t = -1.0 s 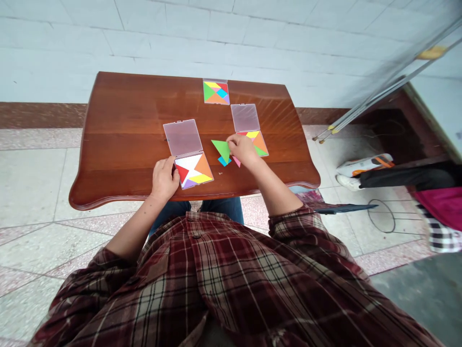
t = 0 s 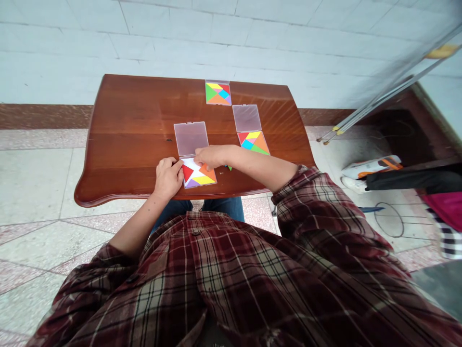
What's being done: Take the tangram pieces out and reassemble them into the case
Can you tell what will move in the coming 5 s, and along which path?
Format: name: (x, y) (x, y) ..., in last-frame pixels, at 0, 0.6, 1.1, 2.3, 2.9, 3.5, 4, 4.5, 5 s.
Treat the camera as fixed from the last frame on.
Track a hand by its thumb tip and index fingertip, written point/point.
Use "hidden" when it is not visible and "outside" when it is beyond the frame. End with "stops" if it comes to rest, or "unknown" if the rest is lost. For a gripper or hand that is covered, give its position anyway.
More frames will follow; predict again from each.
large orange triangle: (208, 173) (208, 168) (233, 154) (234, 158) stops
red triangle: (187, 173) (187, 173) (187, 173) hidden (230, 155) (227, 160) stops
yellow parallelogram: (204, 180) (204, 180) (204, 180) (204, 180) (204, 180) (200, 180) (227, 153) (233, 151) (233, 151)
right hand: (210, 168)/(201, 168) (208, 163)/(205, 165) (238, 155)/(235, 152) (185, 174)/(185, 177) (232, 151)/(229, 153) (202, 185)/(202, 173) (227, 156)/(230, 155) (215, 165)/(213, 162) (193, 189)/(190, 183)

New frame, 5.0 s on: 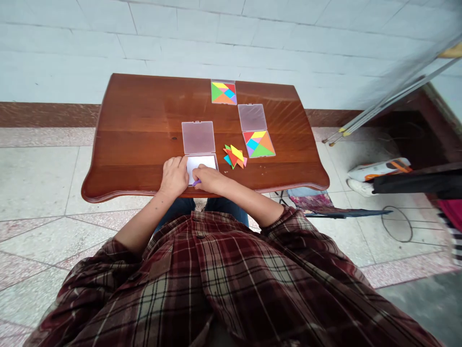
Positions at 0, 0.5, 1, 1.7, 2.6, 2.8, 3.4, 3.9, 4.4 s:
large orange triangle: (238, 160) (238, 160) (238, 160) (238, 160) (238, 150) (239, 149) (242, 140) (238, 140) (203, 165)
yellow parallelogram: (238, 152) (238, 152) (238, 152) (241, 143) (235, 136) stops
small purple triangle: (197, 182) (203, 172) (233, 172) stops
right hand: (197, 187)/(194, 181) (201, 176)/(205, 174) (231, 170)/(231, 168) (236, 149)/(237, 149) (234, 156)/(234, 149) (234, 154)/(237, 148) (239, 142)/(244, 145) (237, 142)/(238, 139) (204, 163)/(205, 159)

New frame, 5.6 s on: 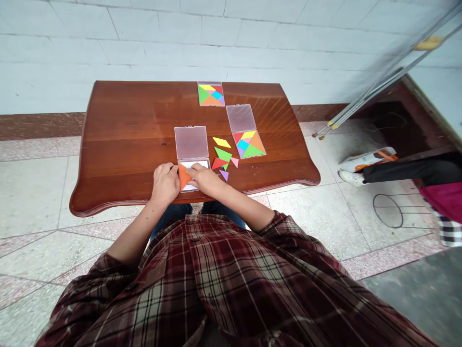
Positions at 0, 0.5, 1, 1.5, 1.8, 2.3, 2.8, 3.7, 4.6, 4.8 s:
yellow parallelogram: (222, 143) (222, 143) (220, 141) (221, 136) (194, 162) (187, 164) stops
right hand: (189, 182)/(187, 176) (194, 175)/(191, 173) (224, 146)/(221, 140) (224, 143)/(222, 139) (200, 165)/(197, 161) (193, 167)/(192, 162) (197, 165)/(196, 164) (239, 160)/(236, 161) (220, 167)/(217, 156) (220, 166)/(214, 156)

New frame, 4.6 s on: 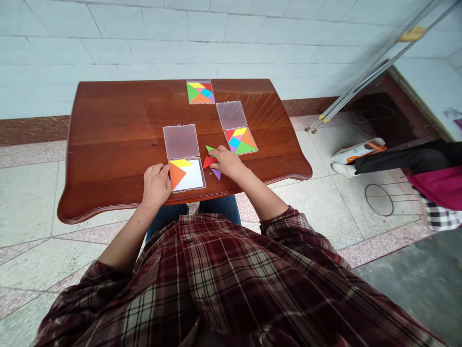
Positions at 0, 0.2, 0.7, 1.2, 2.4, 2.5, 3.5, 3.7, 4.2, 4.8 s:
red triangle: (209, 162) (208, 162) (208, 161) (199, 160) (195, 163) stops
right hand: (212, 166)/(209, 155) (212, 165)/(206, 156) (214, 165)/(204, 159) (201, 165)/(201, 158) (201, 169)/(198, 163) (200, 169)/(199, 164) (225, 158)/(223, 158) (223, 158)/(221, 157) (214, 163)/(217, 151) (226, 161)/(226, 160)

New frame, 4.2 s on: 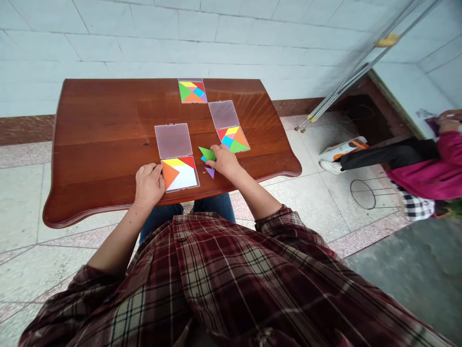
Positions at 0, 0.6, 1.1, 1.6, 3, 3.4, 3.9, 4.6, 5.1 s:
small pink triangle: hidden (219, 159) (224, 162) (188, 169) (180, 170) stops
right hand: (208, 163)/(210, 151) (219, 160)/(219, 159) (223, 162)/(225, 163) (189, 167)/(191, 164) (186, 167)/(184, 168) (191, 164)/(186, 164) (207, 158)/(201, 157) (206, 162)/(213, 152) (210, 158)/(213, 151)

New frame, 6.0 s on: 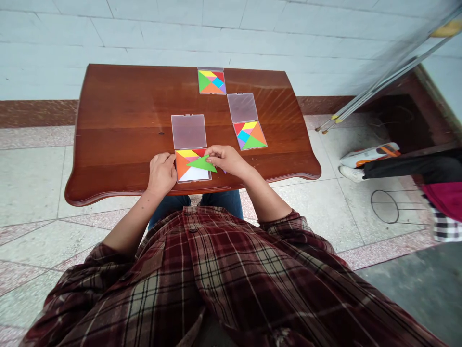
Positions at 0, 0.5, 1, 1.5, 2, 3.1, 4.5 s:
large green triangle: (203, 164) (198, 166) (196, 173) stops
right hand: (207, 160)/(206, 160) (203, 162)/(200, 163) (198, 166)/(195, 168) (197, 170)/(192, 168) (207, 156)/(203, 158) (215, 165)/(211, 164) (218, 158)/(222, 150)

